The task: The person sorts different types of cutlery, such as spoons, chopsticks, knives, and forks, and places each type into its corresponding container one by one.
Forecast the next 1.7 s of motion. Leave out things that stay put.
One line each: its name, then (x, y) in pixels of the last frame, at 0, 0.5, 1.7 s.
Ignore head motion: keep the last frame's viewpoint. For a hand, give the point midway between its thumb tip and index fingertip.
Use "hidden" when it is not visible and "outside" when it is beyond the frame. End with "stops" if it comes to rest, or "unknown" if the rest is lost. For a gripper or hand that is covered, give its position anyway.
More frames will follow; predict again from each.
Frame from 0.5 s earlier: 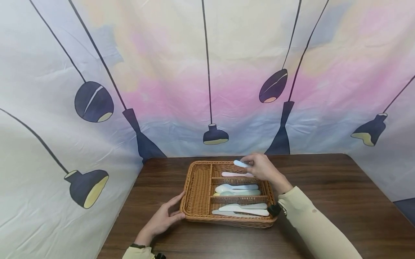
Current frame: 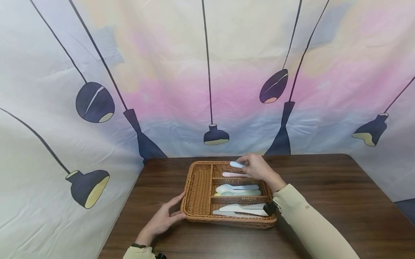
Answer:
light blue plastic fork: (241, 165) (238, 165) (236, 175)

